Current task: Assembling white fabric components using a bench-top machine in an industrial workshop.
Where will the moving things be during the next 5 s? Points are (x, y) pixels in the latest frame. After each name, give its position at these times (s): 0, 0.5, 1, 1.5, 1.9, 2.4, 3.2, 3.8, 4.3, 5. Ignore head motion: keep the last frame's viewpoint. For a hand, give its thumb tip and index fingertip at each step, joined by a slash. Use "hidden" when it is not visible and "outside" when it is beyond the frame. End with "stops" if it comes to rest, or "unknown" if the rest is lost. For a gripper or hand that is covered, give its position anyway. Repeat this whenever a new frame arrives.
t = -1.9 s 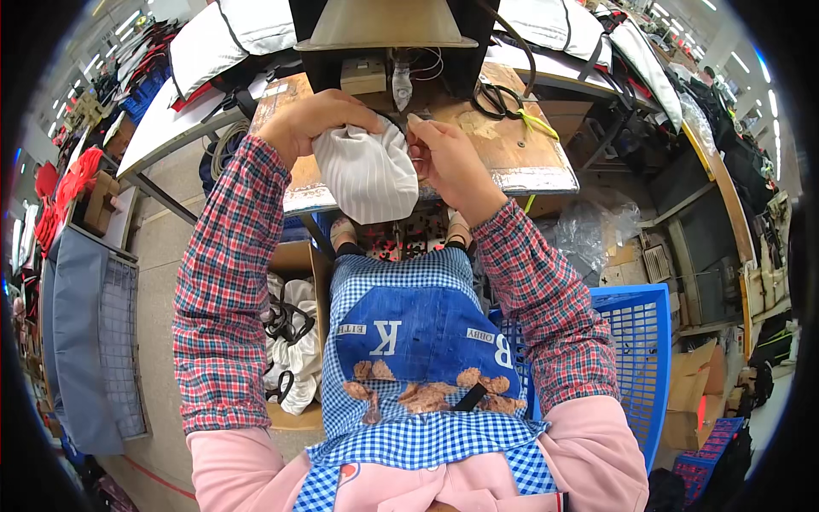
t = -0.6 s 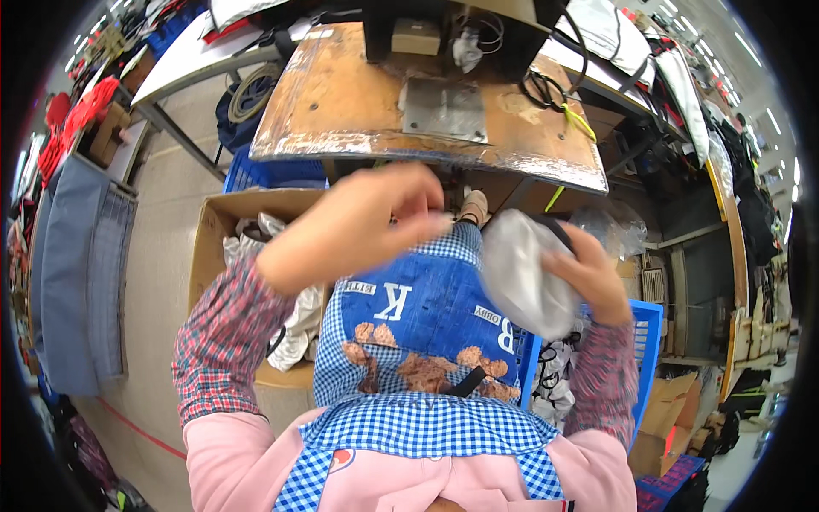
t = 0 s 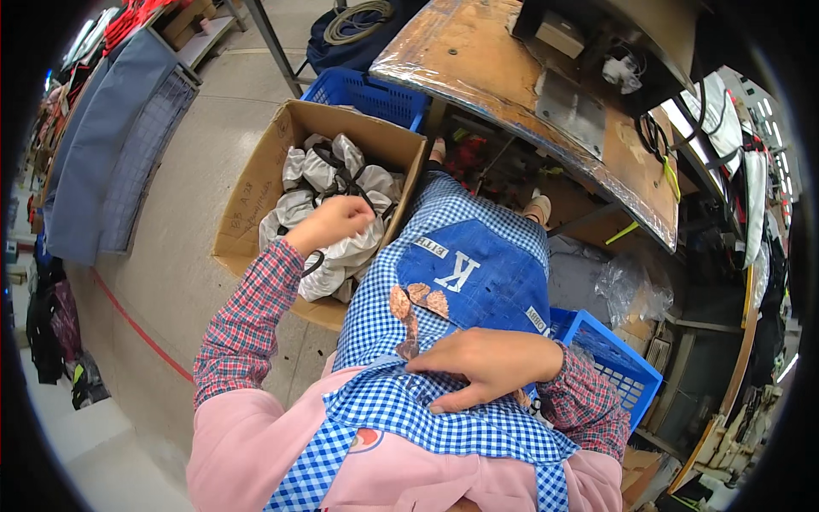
white fabric pouch with black trim: (311, 166) (311, 167) (393, 165) (472, 240) (469, 269) (466, 292) (505, 202) (538, 108) (547, 97) (546, 93)
left hand: (370, 219)/(369, 223) (320, 176)/(306, 180) (383, 213)/(379, 203) (470, 242)/(466, 199) (470, 264)/(451, 244) (464, 284)/(465, 266) (501, 180)/(503, 174) (548, 80)/(539, 81) (559, 71)/(550, 73) (557, 68)/(551, 74)
right hand: (440, 411)/(416, 371) (435, 404)/(430, 380) (451, 194)/(451, 176) (482, 237)/(478, 213) (493, 242)/(488, 214) (499, 258)/(467, 232) (563, 197)/(563, 191) (604, 109)/(599, 106) (608, 95)/(603, 92) (612, 94)/(606, 91)

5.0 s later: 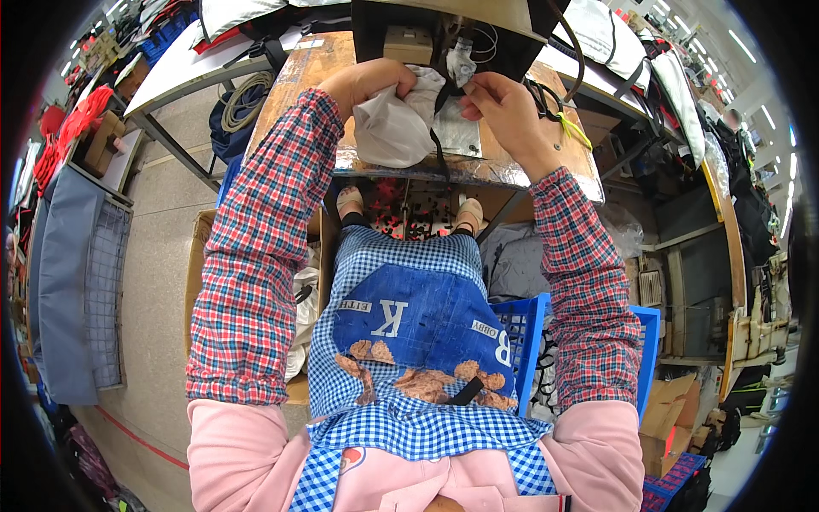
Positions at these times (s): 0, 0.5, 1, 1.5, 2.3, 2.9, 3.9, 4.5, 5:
white fabric pouch with black trim: (398, 122) (399, 122) (399, 180) (424, 245) (371, 222) (409, 150) (426, 150) stops
left hand: (406, 88)/(402, 97) (402, 94)/(417, 89) (409, 151)/(429, 139) (428, 217)/(419, 169) (406, 176)/(405, 171) (431, 100)/(432, 102) (435, 92)/(439, 95) stops
right hand: (467, 87)/(463, 85) (469, 85)/(463, 84) (453, 132)/(438, 134) (426, 174)/(417, 183) (441, 160)/(432, 173) (469, 97)/(462, 107) (472, 93)/(467, 98) unknown

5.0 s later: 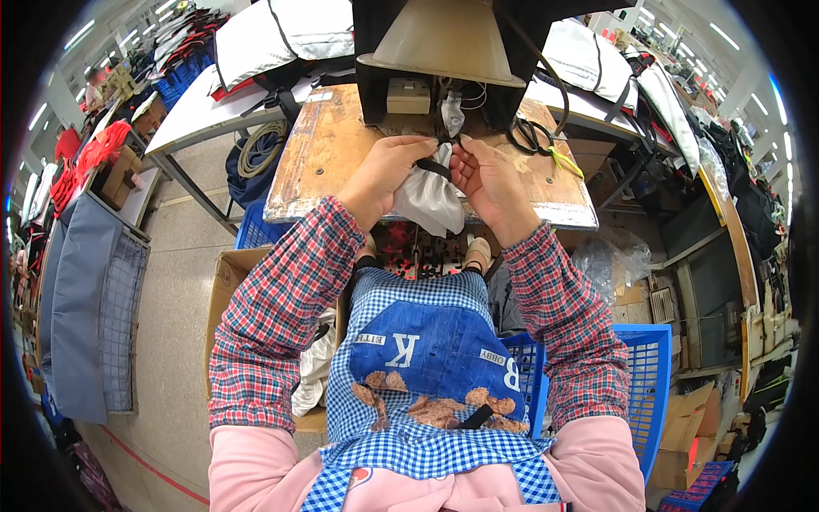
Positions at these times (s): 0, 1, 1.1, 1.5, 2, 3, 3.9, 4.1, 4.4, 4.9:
white fabric pouch with black trim: (430, 195) (405, 193) (407, 191) (408, 182) (573, 335) hidden hidden hidden hidden hidden
white fabric pouch with black trim: hidden hidden hidden hidden hidden (269, 281) (387, 370) (394, 337) (400, 335) (396, 331)
white fabric pouch with black trim: hidden hidden hidden hidden hidden hidden hidden (295, 331) (280, 321) (298, 331)
left hand: (433, 142)/(440, 145) (423, 144)/(428, 151) (425, 139)/(430, 146) (423, 129)/(430, 134) (332, 241)/(338, 235) (257, 297)/(254, 294) (411, 364)/(400, 321) (310, 318)/(298, 318) (267, 327)/(267, 330) (139, 380)/(124, 385)
right hand: (469, 138)/(463, 144) (455, 151)/(447, 154) (456, 148)/(448, 149) (469, 136)/(458, 139) (581, 321)/(579, 295) (421, 313)/(423, 298) (402, 341)/(398, 349) (421, 316)/(408, 318) (425, 317)/(413, 317) (420, 312)/(408, 313)

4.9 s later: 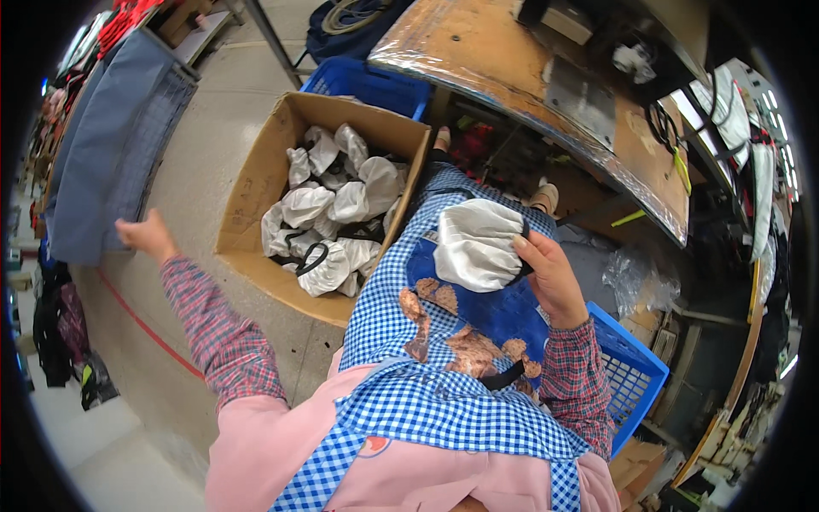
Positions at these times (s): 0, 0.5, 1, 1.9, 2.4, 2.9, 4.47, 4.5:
white fabric pouch with black trim: (480, 244) (485, 272) (482, 256) (526, 149) (558, 89) (560, 81) (535, 163) (533, 162)
left hand: (148, 209)/(129, 213) (503, 279)/(542, 217) (505, 246)/(499, 225) (561, 135)/(573, 140) (582, 75)/(569, 72) (580, 67)/(568, 67) (565, 138)/(573, 120) (563, 140)/(567, 128)
right hand: (517, 237)/(500, 232) (522, 226)/(503, 221) (534, 231)/(525, 225) (614, 160)/(610, 154) (634, 102)/(626, 99) (636, 94)/(627, 90) (604, 139)/(588, 137) (607, 142)/(590, 138)

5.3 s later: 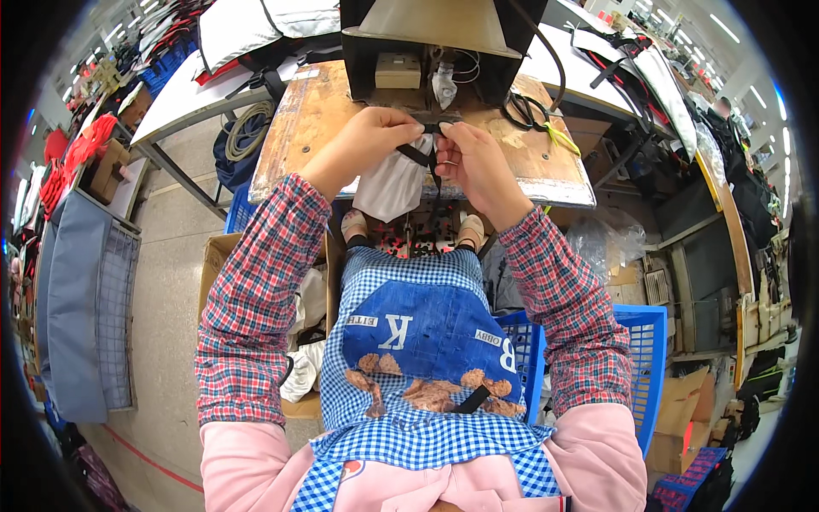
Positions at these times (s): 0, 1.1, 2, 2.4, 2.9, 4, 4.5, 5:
white fabric pouch with black trim: (393, 177) (416, 165) (419, 167) (420, 166) (420, 168) (569, 389) (426, 296) (402, 261)
left hand: (419, 130)/(418, 134) (429, 112)/(433, 117) (427, 114)/(436, 119) (427, 112)/(435, 119) (427, 114)/(434, 117) (606, 340)/(604, 339) (462, 242)/(461, 258) (438, 214)/(430, 225)
right hand: (447, 126)/(442, 138) (457, 109)/(450, 118) (460, 109)/(453, 116) (460, 108)/(455, 117) (461, 108)/(456, 118) (483, 266)/(476, 269) (476, 263)/(474, 253) (457, 231)/(452, 230)

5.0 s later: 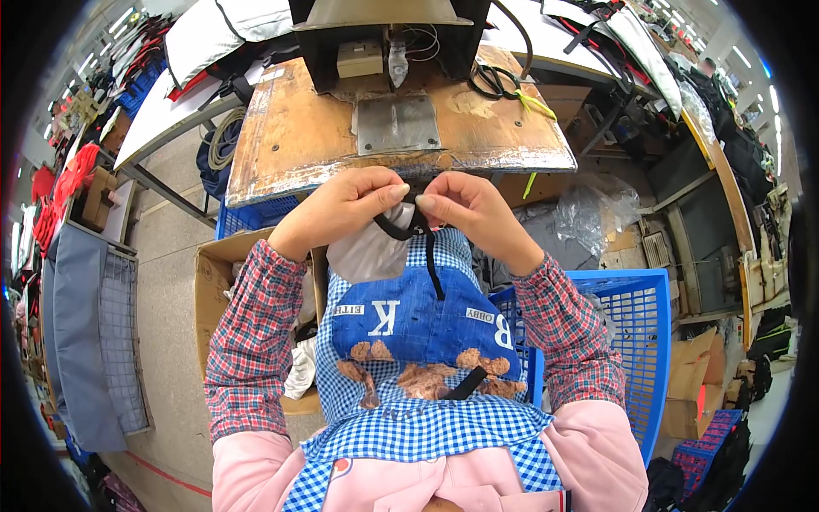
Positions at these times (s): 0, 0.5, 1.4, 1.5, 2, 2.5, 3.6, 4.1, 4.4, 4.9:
white fabric pouch with black trim: (372, 243) (360, 221) (358, 169) (359, 158) (363, 141) (423, 232) hidden hidden hidden hidden
white fabric pouch with black trim: hidden hidden hidden hidden hidden hidden (239, 300) (248, 257) (322, 276) (342, 307)
left hand: (402, 191)/(398, 203) (389, 170)/(385, 183) (379, 111)/(373, 124) (380, 102)/(374, 112) (380, 82)/(375, 92) (426, 160)/(423, 165) (245, 305)/(230, 308) (259, 284)/(253, 272) (310, 278)/(299, 257) (347, 292)/(333, 284)
right hand: (424, 206)/(421, 206) (418, 178)/(413, 181) (414, 116)/(406, 121) (415, 106)/(406, 111) (415, 85)/(406, 89) (438, 217)/(433, 195) (298, 496)/(294, 486) (296, 276)/(301, 251) (342, 256)/(334, 243) (364, 274)/(348, 257)

